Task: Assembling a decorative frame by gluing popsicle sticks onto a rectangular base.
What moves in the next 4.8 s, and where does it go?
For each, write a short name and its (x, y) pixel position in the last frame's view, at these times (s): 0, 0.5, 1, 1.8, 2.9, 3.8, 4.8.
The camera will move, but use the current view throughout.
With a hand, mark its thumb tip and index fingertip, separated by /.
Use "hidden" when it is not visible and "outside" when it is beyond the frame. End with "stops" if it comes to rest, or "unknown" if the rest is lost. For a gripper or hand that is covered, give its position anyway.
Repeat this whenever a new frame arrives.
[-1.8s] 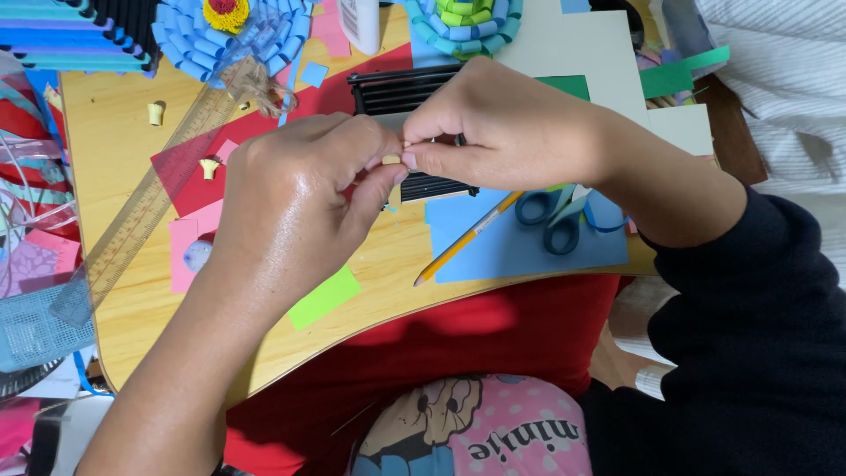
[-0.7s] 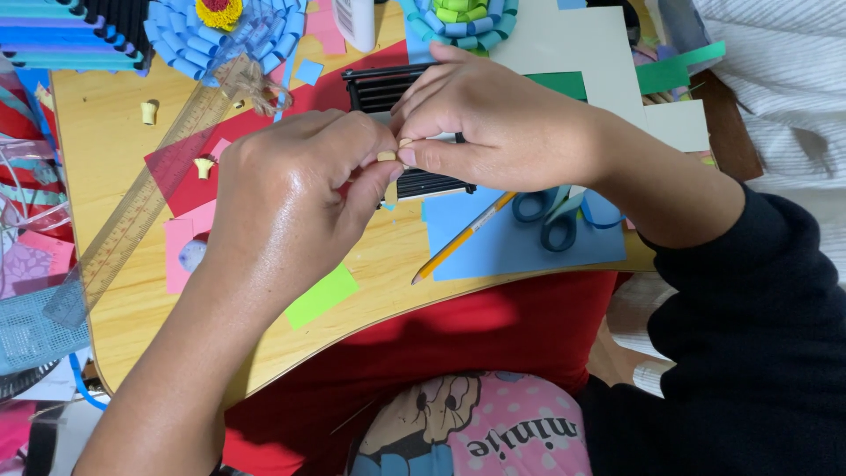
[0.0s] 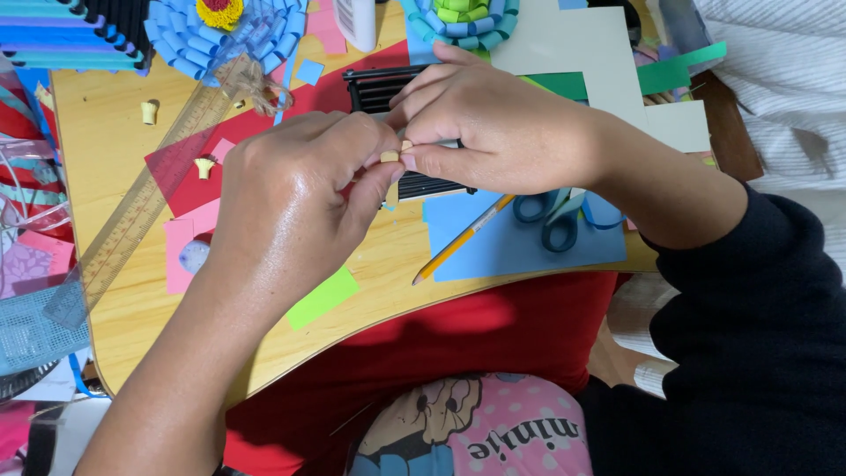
yellowish wooden popsicle stick: (391, 178) (443, 179) (461, 169) (464, 164) (310, 15) (297, 56) (328, 58)
pale wooden popsicle stick: (406, 144) (449, 130) (457, 129) (469, 128) (440, 90) (395, 89) (376, 94)
left hand: (392, 155)/(379, 164) (432, 157)/(439, 157) (452, 148)/(455, 152) (464, 141)/(462, 151) outside (293, 6)/(265, 53) (320, 68)/(317, 69)
right hand: (404, 154)/(445, 176) (452, 140)/(481, 147) (467, 142)/(471, 152) (481, 143)/(494, 157) (457, 66)/(446, 82) (403, 76)/(396, 74) (383, 103)/(376, 97)

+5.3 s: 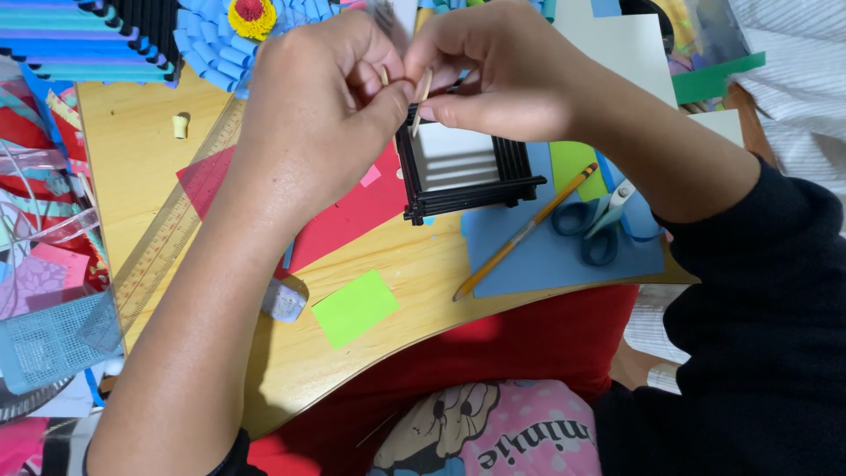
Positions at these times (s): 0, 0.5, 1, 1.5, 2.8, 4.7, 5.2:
yellowish wooden popsicle stick: (386, 79) (384, 81) (389, 80) (393, 83) (396, 86) (393, 86) (343, 63)
pale wooden popsicle stick: (420, 103) (418, 104) (413, 98) (414, 98) (414, 99) (422, 113) (447, 58)
left hand: (399, 89)/(396, 92) (393, 95)/(370, 114) (398, 96)/(378, 100) (397, 101)/(380, 104) (408, 106)/(382, 112) (404, 106)/(364, 115) (349, 40)/(333, 67)
right hand: (423, 108)/(413, 96) (414, 118)/(409, 99) (410, 116)/(415, 89) (406, 114)/(412, 94) (403, 115)/(414, 97) (417, 123)/(422, 104) unknown

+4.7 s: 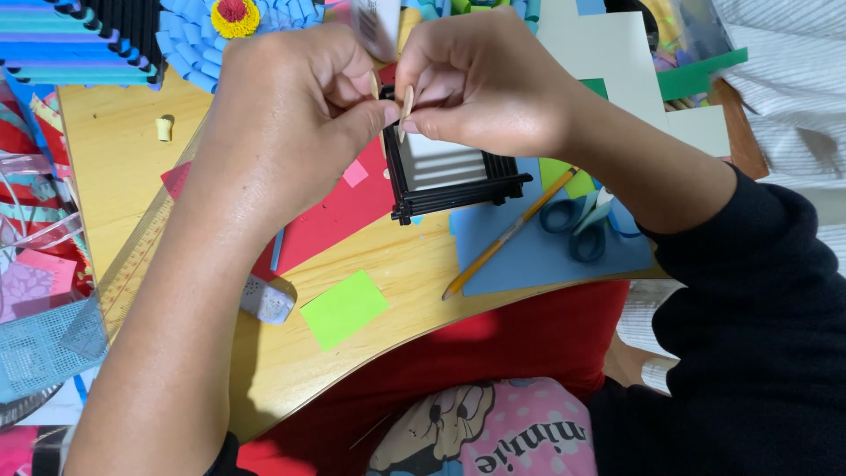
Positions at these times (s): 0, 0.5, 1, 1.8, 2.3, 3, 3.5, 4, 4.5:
yellowish wooden popsicle stick: (375, 87) (322, 64) (440, 78) (424, 83) (421, 98) (434, 90) (422, 83) stops
pale wooden popsicle stick: (406, 114) (430, 58) outside (431, 33) (429, 40) (432, 53) (430, 46) (433, 51) (432, 54)
left hand: (388, 106)/(346, 117) (328, 41)/(312, 68) (430, 52)/(413, 80) (422, 64)/(409, 59) (420, 70)/(406, 64) (400, 57)/(429, 44) (413, 60)/(411, 34) (409, 64)/(409, 43) (404, 62)/(411, 36)

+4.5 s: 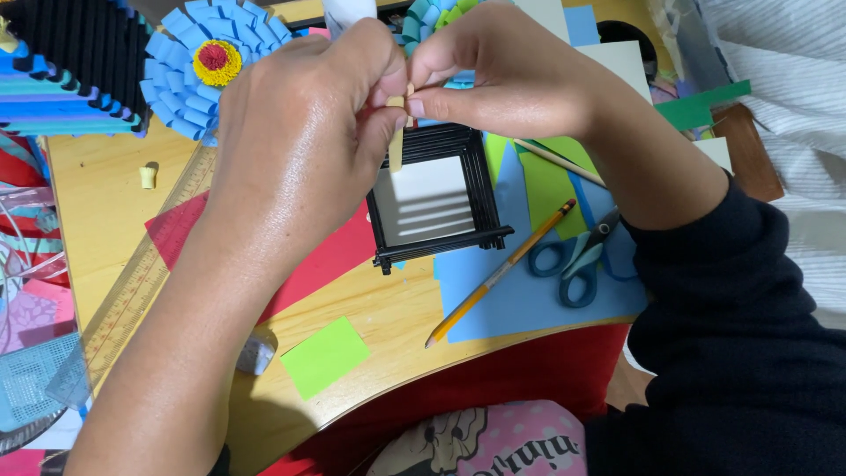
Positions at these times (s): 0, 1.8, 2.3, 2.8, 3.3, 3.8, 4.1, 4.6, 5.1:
yellowish wooden popsicle stick: (395, 136) (442, 173) (468, 196) (484, 194) (468, 197) (426, 201) (411, 200) (400, 207) (403, 215)
pale wooden popsicle stick: (410, 103) hidden hidden hidden (576, 424) (453, 297) (446, 275) (434, 262) (427, 255)
left hand: (379, 116)/(379, 97) (433, 153)/(432, 156) (462, 180)/(460, 186) (471, 191)/(477, 191) (457, 186)/(465, 187) (400, 179)/(431, 180) (395, 177)/(410, 179) (375, 191)/(393, 205) (390, 212)/(394, 234)

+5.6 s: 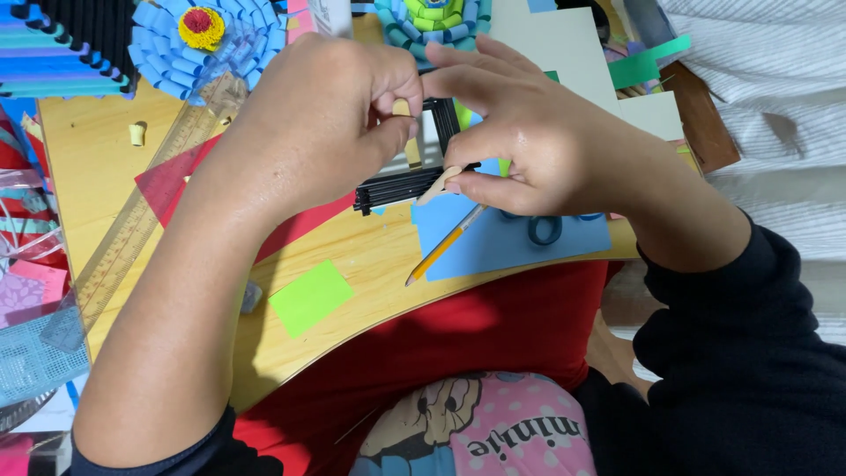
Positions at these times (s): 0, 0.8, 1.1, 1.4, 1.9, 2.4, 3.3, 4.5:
yellowish wooden popsicle stick: (408, 135) (405, 137) (397, 138) (397, 137) (401, 138) (407, 131) (396, 131) (376, 50)
pale wooden popsicle stick: (439, 185) (434, 182) (435, 184) (433, 183) (432, 183) (427, 176) (439, 161) (543, 50)
left hand: (387, 115)/(397, 132) (386, 119)/(403, 145) (372, 117)/(392, 140) (371, 119)/(393, 140) (383, 125)/(386, 148) (399, 137)/(402, 135) (395, 108)/(390, 128) (350, 20)/(335, 27)
right hand: (451, 184)/(457, 186) (443, 181)/(434, 183) (449, 178)/(452, 190) (447, 177)/(459, 188) (443, 180)/(446, 183) (434, 173)/(431, 174) (451, 157)/(457, 153) (557, 12)/(526, 1)

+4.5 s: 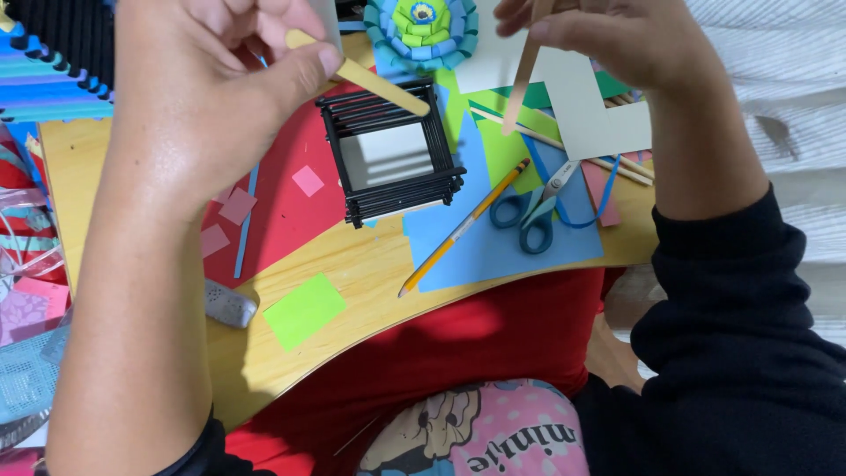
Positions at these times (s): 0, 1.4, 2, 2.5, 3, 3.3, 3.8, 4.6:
yellowish wooden popsicle stick: (360, 75) (429, 139) (433, 142) (436, 145) (433, 144) (437, 146) (442, 142) (435, 147)
pale wooden popsicle stick: (526, 66) (451, 183) (452, 188) (452, 188) (455, 188) (450, 190) (449, 188) (505, 168)
left hand: (333, 48)/(318, 55) (439, 123)/(421, 130) (440, 131)/(428, 139) (440, 140)/(428, 146) (433, 131)/(426, 140) (431, 137)/(427, 146) (439, 146)/(427, 154) (433, 132)/(425, 143)
right hand: (538, 30)/(508, 20) (463, 178)/(460, 175) (460, 184)/(452, 183) (459, 186)/(448, 188) (463, 185)/(457, 187) (458, 187)/(454, 189) (455, 182)/(451, 188) (527, 168)/(517, 148)

